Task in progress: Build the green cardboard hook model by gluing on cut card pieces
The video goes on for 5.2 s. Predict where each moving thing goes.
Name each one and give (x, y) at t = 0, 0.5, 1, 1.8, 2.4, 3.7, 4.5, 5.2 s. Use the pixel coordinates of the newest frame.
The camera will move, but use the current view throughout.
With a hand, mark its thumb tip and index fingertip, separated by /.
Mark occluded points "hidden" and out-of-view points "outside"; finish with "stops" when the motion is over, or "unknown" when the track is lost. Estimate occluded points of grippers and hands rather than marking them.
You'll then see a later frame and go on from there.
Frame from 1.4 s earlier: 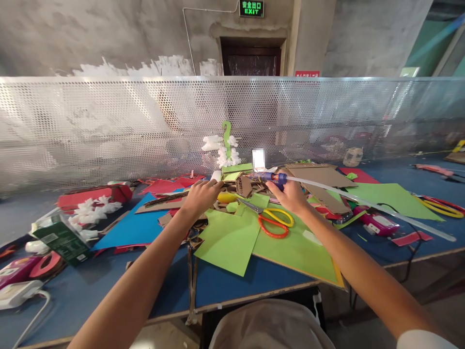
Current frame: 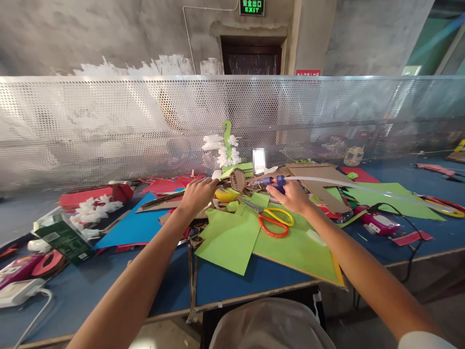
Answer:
blue hot glue gun: (274, 182) (277, 178) (282, 177) (274, 183) (271, 187) (271, 181) (275, 181) (276, 181)
right hand: (266, 188)/(277, 196) (299, 167)/(278, 166) (286, 171)/(277, 182) (268, 188)/(278, 190) (265, 193)/(272, 192) (270, 184)/(278, 175) (286, 171)/(275, 164) (288, 174)/(272, 165)

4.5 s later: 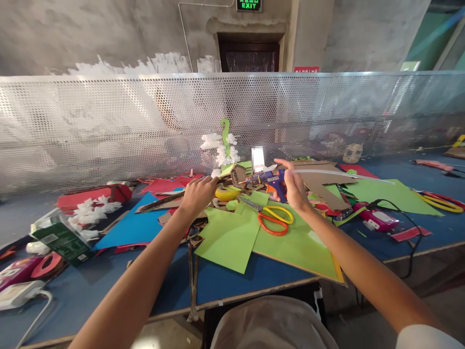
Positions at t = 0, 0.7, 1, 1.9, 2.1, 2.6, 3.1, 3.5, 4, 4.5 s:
blue hot glue gun: (274, 179) (275, 179) (274, 180) (277, 178) (277, 179) (271, 183) (277, 180) (273, 183) (278, 181) (285, 175)
right hand: (285, 169)/(274, 162) (287, 172)/(271, 163) (284, 175)/(269, 170) (269, 184)/(270, 183) (268, 184)/(271, 184) (263, 187)/(274, 186) (269, 183)/(274, 183) (264, 187)/(274, 188) (266, 186)/(272, 185) (305, 167)/(285, 164)

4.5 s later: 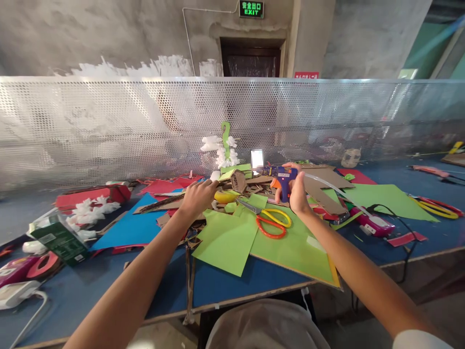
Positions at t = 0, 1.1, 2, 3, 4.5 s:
blue hot glue gun: (283, 178) (278, 180) (268, 186) (272, 183) (274, 182)
right hand: (302, 171)/(283, 168) (290, 175)/(279, 169) (263, 191)/(271, 196) (264, 186)/(273, 192) (267, 186)/(275, 192)

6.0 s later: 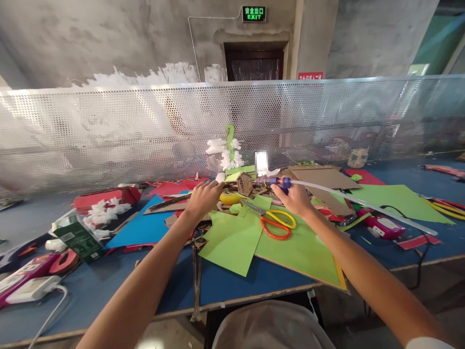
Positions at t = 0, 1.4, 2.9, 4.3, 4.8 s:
blue hot glue gun: (278, 182) (276, 184) (272, 185) (267, 206) (267, 206)
green cardboard hook model: (241, 182) (242, 182) (231, 174) (219, 167) (218, 167)
left hand: (221, 189)/(222, 187) (222, 189)/(224, 187) (216, 187)/(216, 184) (209, 182)/(207, 181) (207, 181)/(205, 181)
right hand: (273, 185)/(279, 191) (270, 189)/(277, 197) (278, 190)/(277, 189) (242, 200)/(238, 204) (238, 209)/(236, 209)

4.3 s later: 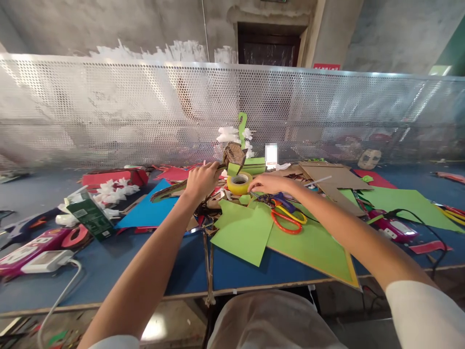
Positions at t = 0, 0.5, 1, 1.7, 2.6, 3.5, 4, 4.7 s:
green cardboard hook model: (232, 156) (230, 156) (230, 157) (238, 165) stops
small green card hexagon: (245, 200) (245, 198) (253, 180) (251, 166) (250, 172) (251, 173) (250, 172) (247, 171)
left hand: (221, 171)/(218, 169) (219, 170)/(216, 169) (218, 171)/(216, 168) (222, 173)/(222, 173) (227, 174)/(228, 173) stops
right hand: (253, 192)/(249, 195) (247, 200)/(246, 200) (257, 179)/(256, 176) (252, 170)/(260, 163) (249, 172)/(248, 156) (248, 167)/(248, 162) (247, 178)/(246, 161) (251, 171)/(243, 158)

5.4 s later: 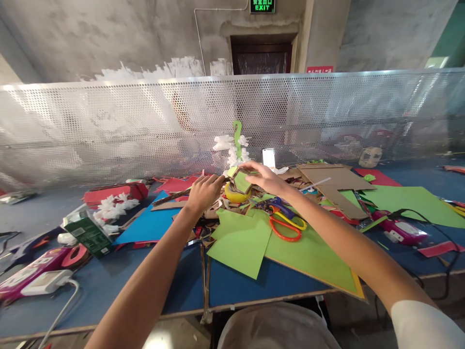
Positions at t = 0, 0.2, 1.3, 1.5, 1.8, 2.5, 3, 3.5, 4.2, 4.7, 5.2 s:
green cardboard hook model: (234, 176) (234, 176) (235, 176) (235, 176) (235, 177) (234, 177) (234, 175) (238, 180) (248, 170) (252, 161) (255, 166)
small green card hexagon: (242, 181) (242, 181) (244, 179) (244, 179) (244, 179) (242, 180) (242, 178) hidden hidden (252, 156) (258, 165)
left hand: (222, 183)/(224, 180) (221, 182)/(225, 180) (222, 183)/(225, 180) (222, 183)/(225, 180) (222, 182)/(224, 179) (223, 182)/(225, 180) (223, 182)/(224, 179) (223, 182)/(228, 175) (232, 170)/(239, 160) (240, 162)/(240, 162) (237, 166)/(244, 164)
right hand: (246, 180)/(237, 168) (246, 181)/(237, 169) (239, 180)/(240, 170) (239, 183)/(239, 170) (241, 188)/(237, 167) (248, 182)/(236, 167) (243, 190)/(235, 165) (267, 175)/(263, 172) (260, 170)/(263, 170) (266, 164)/(266, 165) (271, 165)/(267, 165)

